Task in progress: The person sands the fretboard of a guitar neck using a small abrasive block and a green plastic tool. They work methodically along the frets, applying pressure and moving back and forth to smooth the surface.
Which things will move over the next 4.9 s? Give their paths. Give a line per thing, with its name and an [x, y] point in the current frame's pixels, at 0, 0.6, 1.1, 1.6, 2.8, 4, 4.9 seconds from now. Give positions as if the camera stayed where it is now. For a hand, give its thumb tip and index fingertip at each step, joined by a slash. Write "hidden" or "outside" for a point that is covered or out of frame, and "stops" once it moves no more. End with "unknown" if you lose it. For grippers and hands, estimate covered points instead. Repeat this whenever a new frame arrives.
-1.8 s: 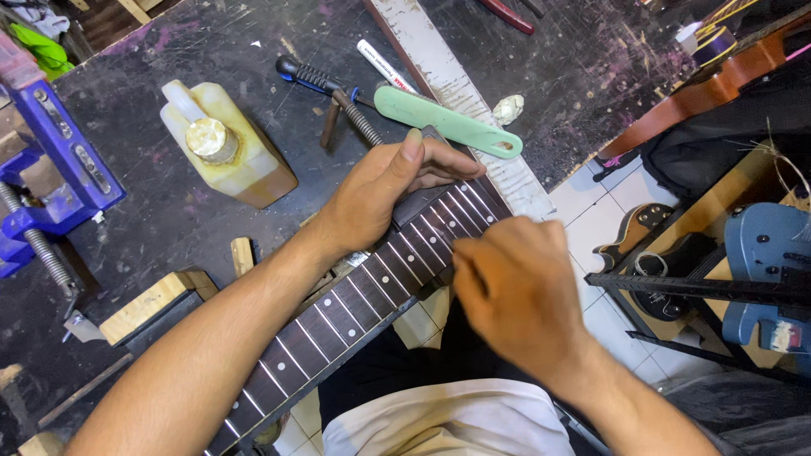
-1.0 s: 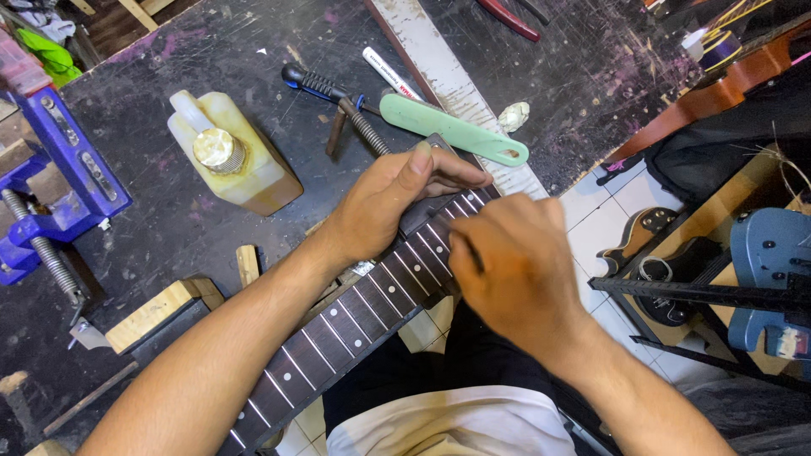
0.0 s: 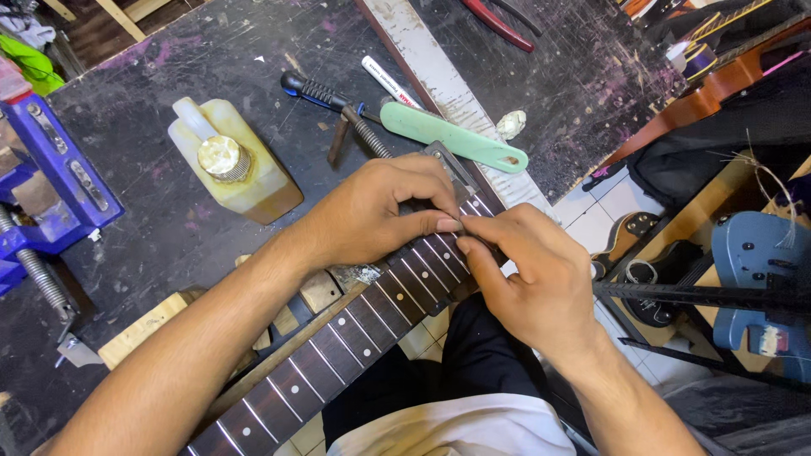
left hand: [457, 224]/[457, 223] [457, 204]/[454, 216] [456, 205]/[453, 214] [455, 200]/[454, 224] [442, 183]/[460, 216] [433, 177]/[456, 211] [432, 175]/[454, 213]
right hand: [466, 235]/[464, 218] [471, 239]/[458, 225] [466, 243]/[448, 228] [470, 251]/[455, 236] [496, 281]/[478, 265] [474, 237]/[454, 223] [464, 251]/[446, 239]

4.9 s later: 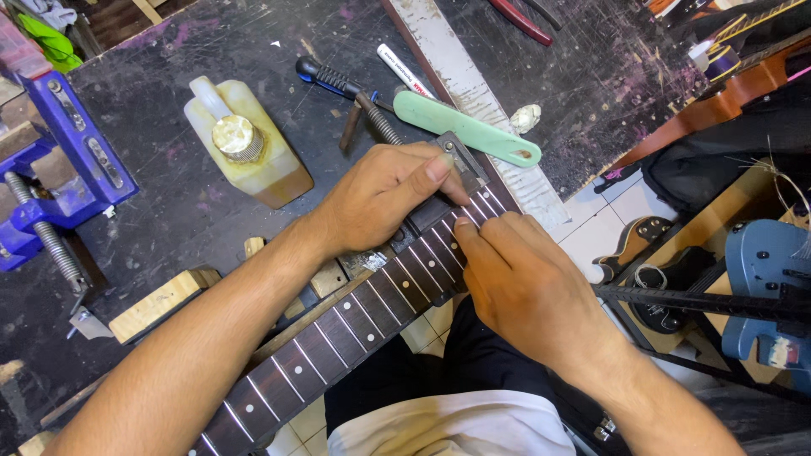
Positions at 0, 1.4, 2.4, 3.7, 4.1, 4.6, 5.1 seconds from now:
right hand: [474, 241]/[456, 228] [522, 284]/[512, 283] [478, 231]/[464, 212] [483, 234]/[453, 218] [489, 248]/[461, 226] [507, 269]/[478, 242] [519, 282]/[490, 256]

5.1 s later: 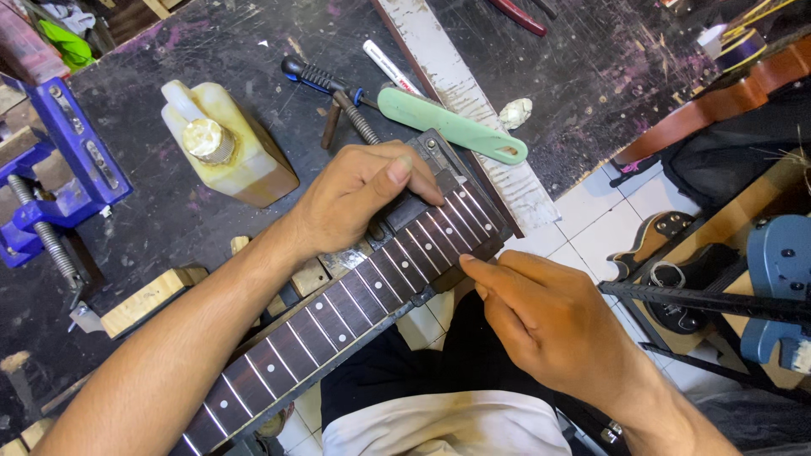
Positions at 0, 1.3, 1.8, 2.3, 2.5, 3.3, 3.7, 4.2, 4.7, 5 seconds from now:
left hand: [405, 165]/[441, 201] [400, 166]/[440, 202] [400, 166]/[440, 202] [400, 165]/[438, 204] [401, 165]/[438, 202] [404, 168]/[439, 204] [434, 216]/[445, 207] [427, 205]/[433, 203] [424, 205]/[428, 210] [429, 209]/[433, 209]
right hand: [491, 285]/[461, 258] [448, 235]/[433, 214] [448, 234]/[433, 215] [452, 239]/[425, 221] [457, 249]/[428, 224] [493, 288]/[464, 263] [454, 241]/[447, 210] [451, 236]/[449, 226] [452, 233]/[445, 229] [454, 230]/[440, 228]

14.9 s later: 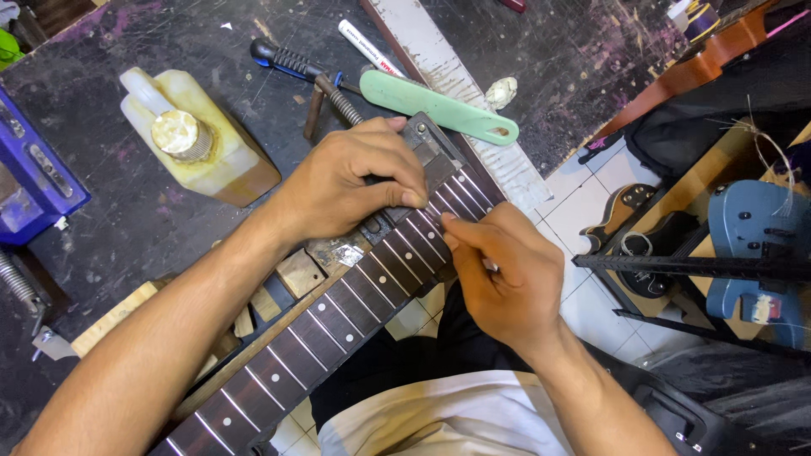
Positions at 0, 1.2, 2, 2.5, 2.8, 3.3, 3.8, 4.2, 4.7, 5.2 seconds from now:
small thin gray abrasive piece: [432, 214] [450, 219] [447, 225] [451, 222] [450, 223] [448, 225] [450, 223] [460, 229] [460, 231] [465, 235]
left hand: [429, 202]/[429, 201] [444, 209]/[444, 208] [447, 216]/[445, 212] [448, 213]/[447, 207] [446, 214]/[447, 209] [448, 213]/[449, 211] [450, 213]/[450, 210] [459, 219]/[456, 215] [459, 219]/[457, 215] [462, 226]/[460, 219]
right hand: [458, 226]/[446, 225] [478, 227]/[461, 233] [474, 232]/[457, 228] [467, 230]/[459, 228] [468, 230]/[456, 232] [469, 231]/[459, 227] [467, 230]/[454, 230] [477, 236]/[469, 232] [473, 237]/[467, 235] [481, 242]/[472, 241]

